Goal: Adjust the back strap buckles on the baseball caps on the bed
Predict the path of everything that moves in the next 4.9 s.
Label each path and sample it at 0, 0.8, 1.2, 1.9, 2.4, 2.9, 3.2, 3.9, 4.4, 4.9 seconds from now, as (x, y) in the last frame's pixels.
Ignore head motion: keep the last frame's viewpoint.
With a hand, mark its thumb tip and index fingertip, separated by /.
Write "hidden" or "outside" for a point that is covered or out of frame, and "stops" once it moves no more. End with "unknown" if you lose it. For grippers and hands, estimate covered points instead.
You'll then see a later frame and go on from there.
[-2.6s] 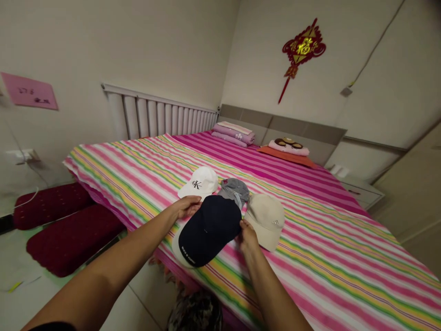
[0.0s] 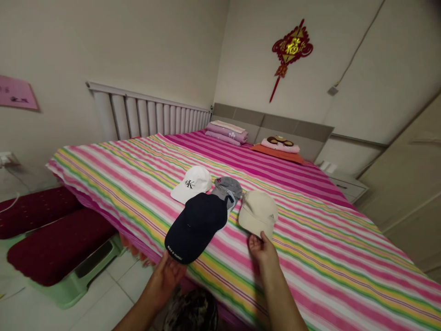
beige baseball cap: (258, 213) outside outside hidden hidden hidden hidden outside outside outside
left hand: (171, 252)/(179, 248) (258, 308)/(264, 284) outside outside outside outside outside (283, 330)/(273, 322) outside/(279, 329) outside/(273, 309)
right hand: (262, 228)/(259, 227) outside/(292, 323) outside outside outside outside outside (349, 330)/outside outside/(288, 318) outside/(290, 319)

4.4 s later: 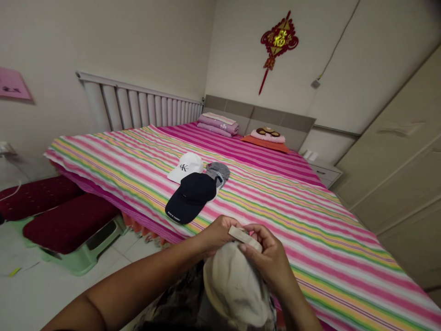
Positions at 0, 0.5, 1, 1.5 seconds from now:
beige baseball cap: (236, 282) (236, 275) (180, 259) (186, 196)
left hand: (249, 238)/(241, 236) (234, 265)/(240, 229) (184, 220)/(186, 222) (192, 159)/(196, 161)
right hand: (243, 243)/(247, 230) (249, 232)/(248, 230) (218, 273)/(221, 270) (212, 172)/(213, 174)

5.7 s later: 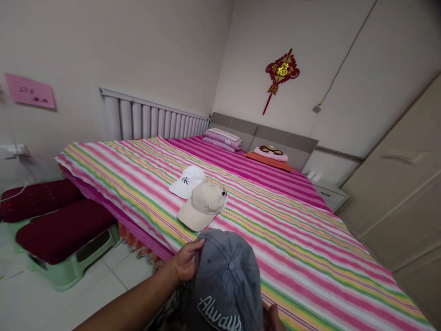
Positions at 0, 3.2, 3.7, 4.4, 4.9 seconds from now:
gray Always baseball cap: (226, 283) (217, 312) (227, 311) (212, 307) (206, 307)
left hand: (205, 242)/(219, 247) (232, 288)/(233, 289) (239, 296)/(235, 294) (234, 292)/(227, 286) (214, 251)/(211, 258)

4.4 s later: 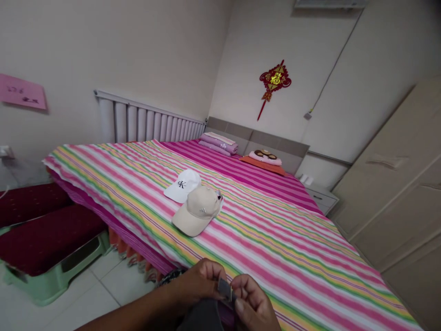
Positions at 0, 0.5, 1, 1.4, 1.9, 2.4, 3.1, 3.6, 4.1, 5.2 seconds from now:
gray Always baseball cap: (208, 314) (201, 316) (183, 309) (182, 287) (164, 276) (166, 247) (198, 203) (197, 210) stops
left hand: (230, 297)/(223, 292) (210, 256)/(207, 263) (200, 232)/(195, 241) (158, 241)/(179, 243) (150, 234)/(163, 229) (154, 221)/(160, 221) (197, 178)/(198, 179) (194, 186)/(196, 183) (192, 190)/(191, 191) (189, 198)/(189, 198)
right hand: (238, 299)/(232, 289) (254, 270)/(253, 276) (223, 297)/(212, 285) (230, 246)/(221, 245) (210, 263)/(200, 247) (208, 240)/(203, 226) (223, 188)/(220, 188) (218, 197)/(221, 193) unknown

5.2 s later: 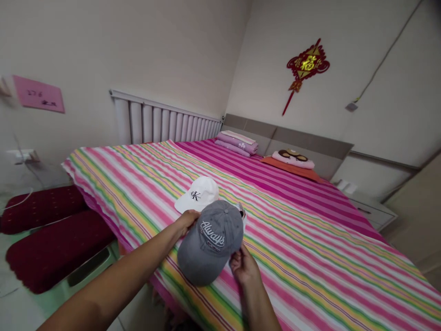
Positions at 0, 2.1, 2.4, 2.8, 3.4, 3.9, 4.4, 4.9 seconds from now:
gray Always baseball cap: (212, 240) (213, 251) stops

